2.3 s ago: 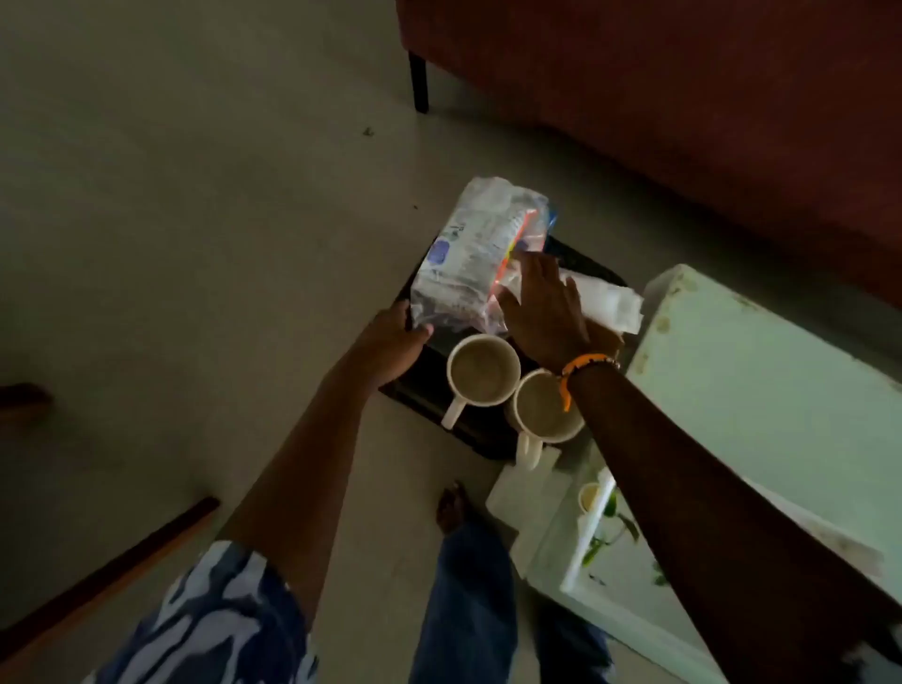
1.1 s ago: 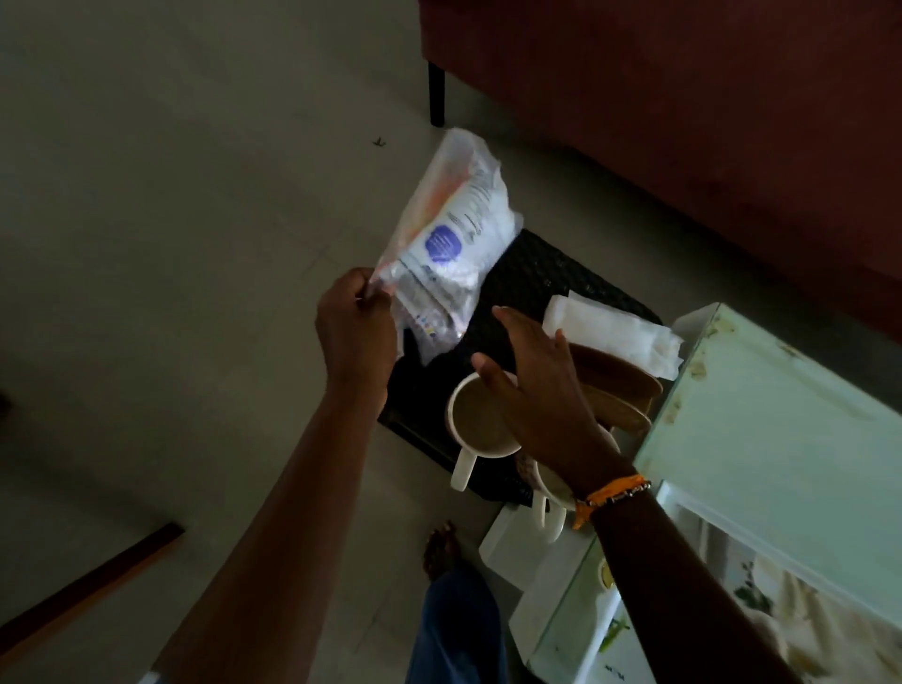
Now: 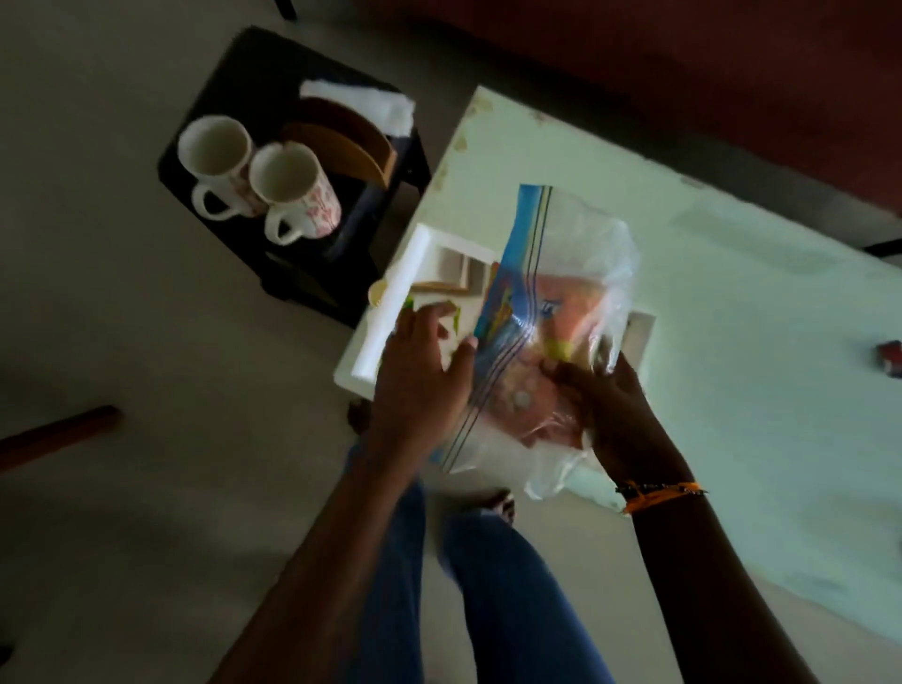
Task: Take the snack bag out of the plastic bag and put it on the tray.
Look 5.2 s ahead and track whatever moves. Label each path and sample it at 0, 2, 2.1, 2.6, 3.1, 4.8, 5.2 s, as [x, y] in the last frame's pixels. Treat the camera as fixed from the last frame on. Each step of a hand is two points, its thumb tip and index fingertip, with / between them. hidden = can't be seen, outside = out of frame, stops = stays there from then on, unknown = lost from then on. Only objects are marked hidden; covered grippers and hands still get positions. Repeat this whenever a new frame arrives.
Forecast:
clear zip bag with blue seal: [543, 338] [443, 461] [451, 443] [501, 416] [511, 425] [502, 399] [504, 400]
orange Kurkure snack packet: hidden hidden hidden [673, 433] [609, 432] [619, 425] [619, 425]
orange Kurkure snack packet: hidden hidden hidden hidden hidden [690, 376] [638, 365]
left hand: [477, 336]/[467, 314] [423, 470]/[419, 508] [445, 454]/[437, 487] [518, 450]/[514, 464] [520, 473]/[506, 479] [522, 441]/[515, 452] [521, 445]/[512, 452]
right hand: [545, 369]/[551, 331] [399, 398]/[389, 403] [433, 388]/[428, 386] [723, 468]/[743, 494] [625, 478]/[641, 486] [687, 400]/[703, 382] [663, 418]/[699, 409]

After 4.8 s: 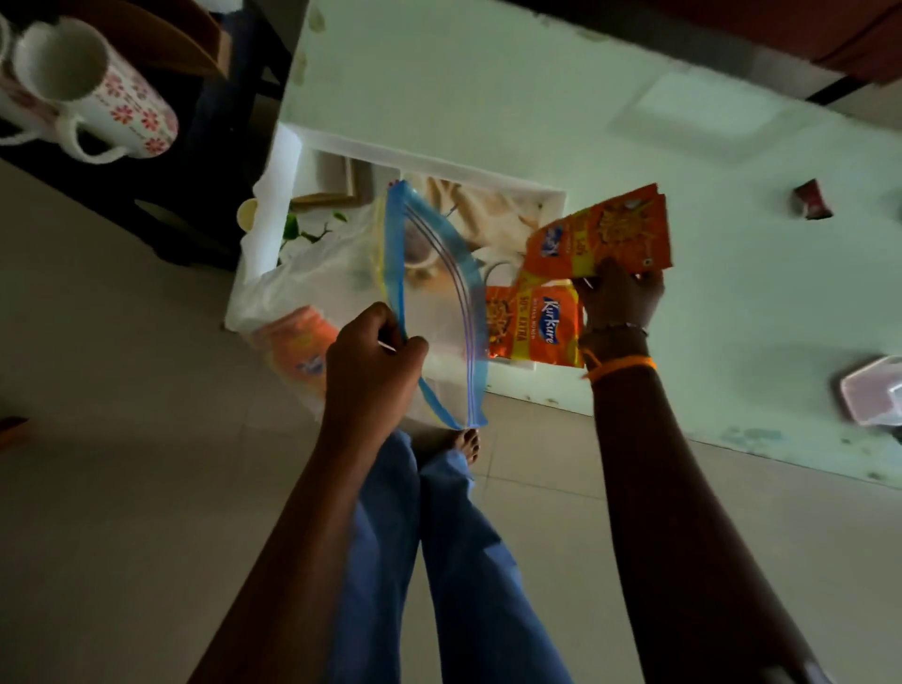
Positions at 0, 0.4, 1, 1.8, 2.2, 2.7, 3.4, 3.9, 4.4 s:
clear zip bag with blue seal: [378, 289] [387, 294] [378, 307] [223, 369] [225, 409] [265, 316] [320, 294] [321, 291] [295, 333]
orange Kurkure snack packet: [599, 240] [545, 240] [551, 231] [530, 236] stops
orange Kurkure snack packet: hidden hidden hidden hidden hidden [326, 311] [462, 163] [442, 178] [442, 178]
orange Kurkure snack packet: hidden hidden hidden hidden hidden [165, 361] [247, 340] [247, 331] [220, 347]
left hand: [413, 335]/[402, 346] [417, 342]/[406, 351] [407, 363]/[396, 366] [189, 465]/[179, 475] [178, 460]/[156, 479] [298, 360]/[276, 371] [356, 331]/[346, 335] [356, 337]/[345, 341] [321, 402]/[300, 417]
right hand: [597, 265]/[611, 243] [578, 292]/[612, 274] [484, 329]/[479, 270] [214, 351]/[236, 308] [241, 370]/[238, 338] [340, 303]/[328, 282] [491, 156]/[486, 147] [496, 131]/[495, 95] [319, 347]/[317, 339]

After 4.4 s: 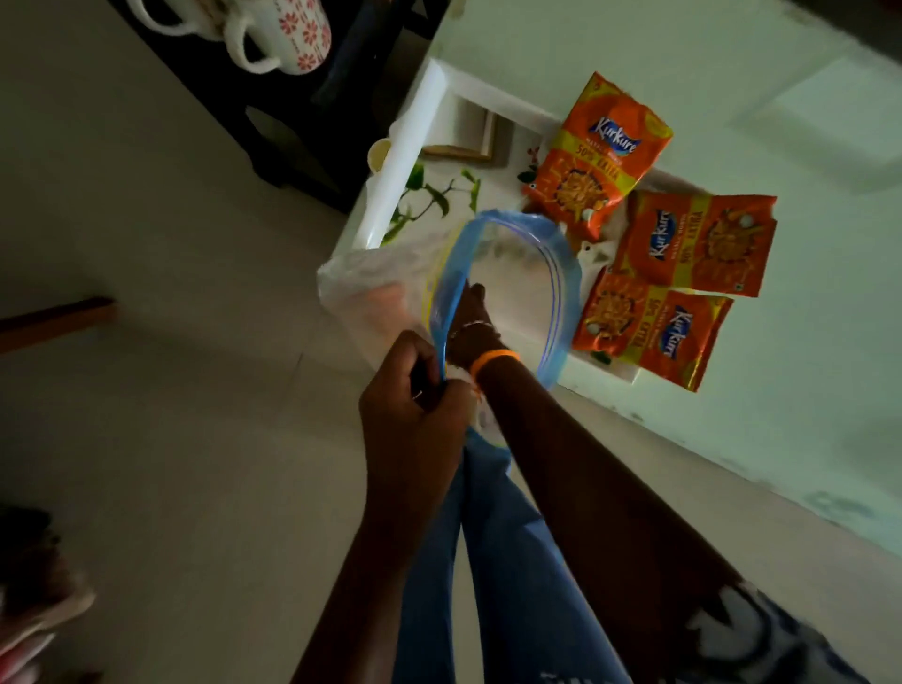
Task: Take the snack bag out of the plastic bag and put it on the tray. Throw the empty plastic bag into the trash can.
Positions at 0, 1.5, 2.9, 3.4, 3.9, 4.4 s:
clear zip bag with blue seal: [444, 303] [400, 317] [451, 338] [443, 347] [485, 330] [555, 330]
orange Kurkure snack packet: [395, 310] [565, 376] [536, 301] [545, 291] stops
left hand: [452, 380]/[436, 392] [354, 349]/[357, 336] [414, 368]/[403, 345] [421, 361]/[403, 329] [472, 306]/[411, 282] [451, 306]/[462, 329]
right hand: [430, 311]/[428, 302] [572, 354]/[569, 311] [543, 244]/[529, 203] [475, 444]/[496, 366] [528, 391]/[510, 372] [691, 302]/[657, 319]

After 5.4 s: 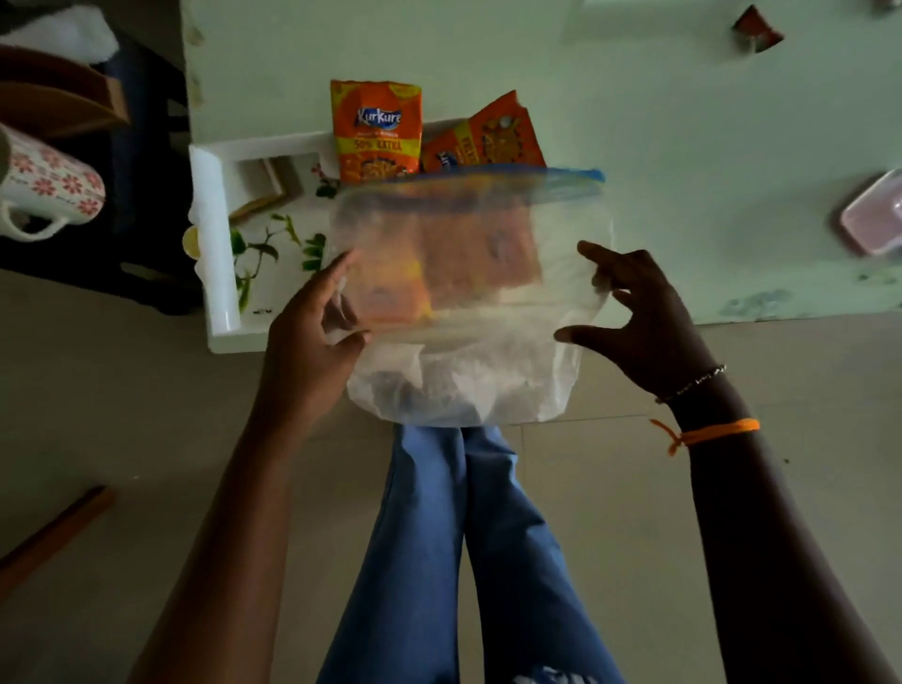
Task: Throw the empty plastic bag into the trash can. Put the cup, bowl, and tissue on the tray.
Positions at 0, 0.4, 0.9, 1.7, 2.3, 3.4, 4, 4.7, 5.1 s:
clear zip bag with blue seal: [472, 296] [516, 320] [614, 223] outside outside outside hidden hidden hidden
left hand: [369, 332]/[354, 247] [399, 279]/[412, 265] [546, 225]/[529, 212] outside outside outside [425, 210]/[439, 185] outside outside
right hand: [557, 336]/[577, 247] [573, 372]/[581, 313] [626, 261]/[631, 232] outside outside outside [492, 196]/[480, 191] [45, 204]/[4, 210] outside

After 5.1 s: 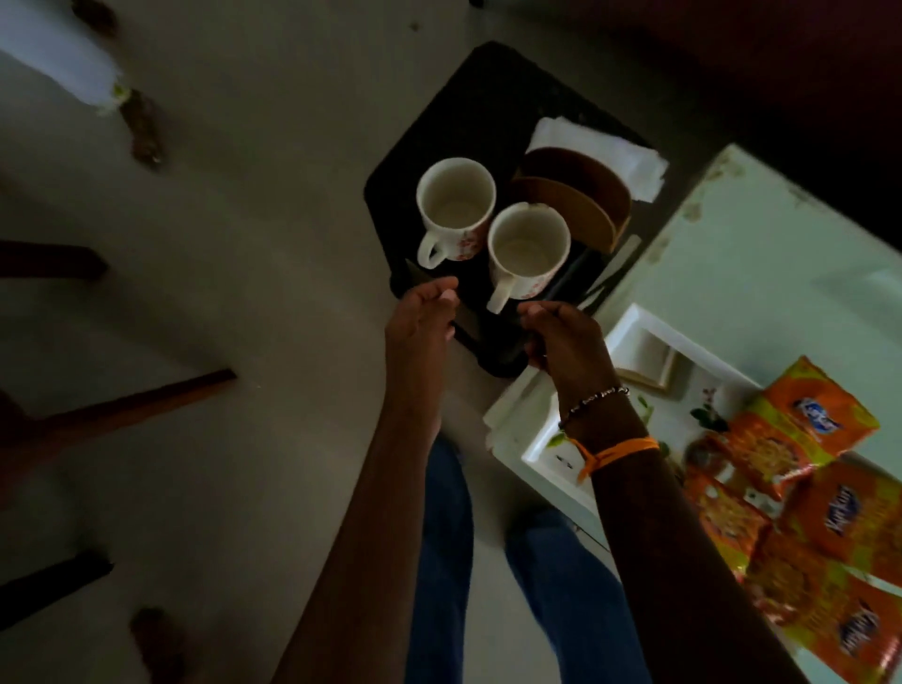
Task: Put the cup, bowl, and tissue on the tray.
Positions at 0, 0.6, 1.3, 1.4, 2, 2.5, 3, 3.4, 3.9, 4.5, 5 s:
white mug with red flowers: [455, 206] [456, 201] [555, 397] [584, 433] [603, 467] [590, 463] stops
white mug with red flowers: [528, 248] [532, 254] [662, 460] [677, 493] [672, 513] stops
brown wooden napkin holder: [575, 197] [575, 197] [575, 197] [575, 197] [575, 197] [575, 197] [575, 197] [566, 199] [662, 380] [637, 426] [617, 411]
left hand: [448, 293]/[458, 276] [432, 249]/[448, 251] [514, 439]/[525, 457] [542, 468]/[554, 487] [566, 500]/[572, 517] [561, 493]/[558, 471] [473, 263]/[483, 245] [482, 204]/[494, 196] [596, 314]/[606, 289] [619, 406]/[620, 405] [568, 272]/[581, 276]
right hand: [528, 304]/[509, 308] [498, 280]/[496, 306] [626, 491]/[616, 504] [643, 521]/[633, 532] [631, 534]/[625, 546] [651, 560]/[645, 563] [597, 266]/[619, 233] [590, 216]/[621, 178] [696, 430]/[732, 400] [677, 459]/[702, 423] [662, 251]/[665, 247]

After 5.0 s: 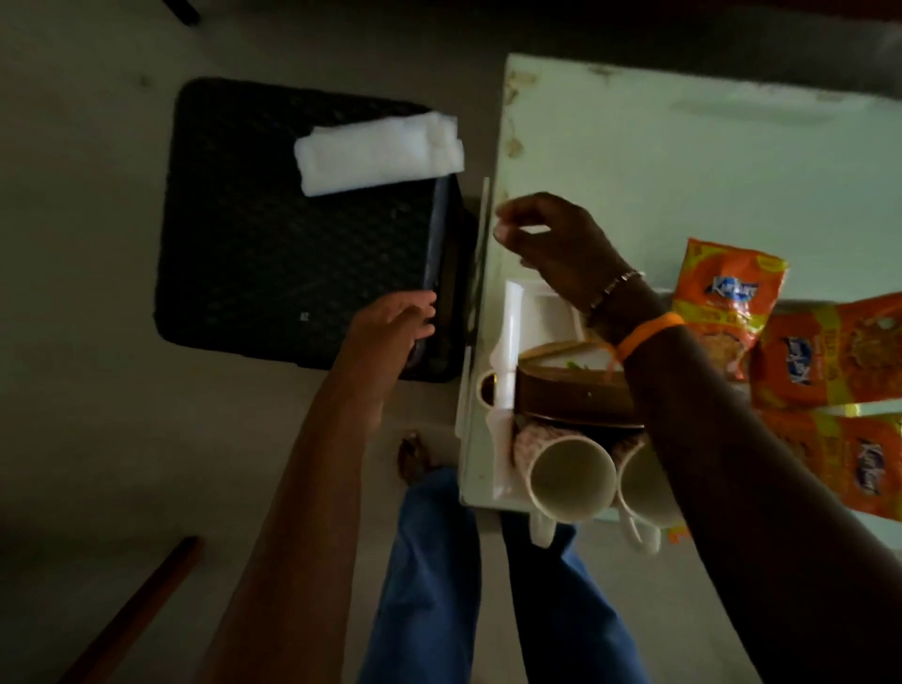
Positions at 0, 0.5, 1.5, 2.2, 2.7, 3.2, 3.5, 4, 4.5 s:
orange Kurkure snack packet: [829, 353] [829, 353] [829, 353] [829, 353] [853, 350] [863, 343] stops
orange Kurkure snack packet: [721, 481] [721, 481] [721, 481] [721, 481] [721, 481] [721, 481] [731, 465] [714, 445] [712, 454]
brown wooden napkin holder: [578, 386] [578, 386] [597, 407] [686, 429] stops
white folded tissues: [379, 152] [377, 157] [637, 418] [707, 427] stops
left hand: [418, 304]/[437, 293] [359, 268]/[363, 255] [526, 416]/[533, 389] [668, 344]/[682, 337] [710, 383]/[718, 326] [735, 399]/[759, 349] [768, 511]/[773, 437] [721, 518]/[772, 458] [672, 592]/[692, 589]
right hand: [495, 231]/[498, 219] [423, 157]/[436, 156] [653, 409]/[654, 390] [743, 371]/[740, 351] [802, 358]/[793, 332] [783, 349]/[797, 320] [809, 430]/[811, 404] [784, 447]/[786, 420] [832, 539]/[856, 531]

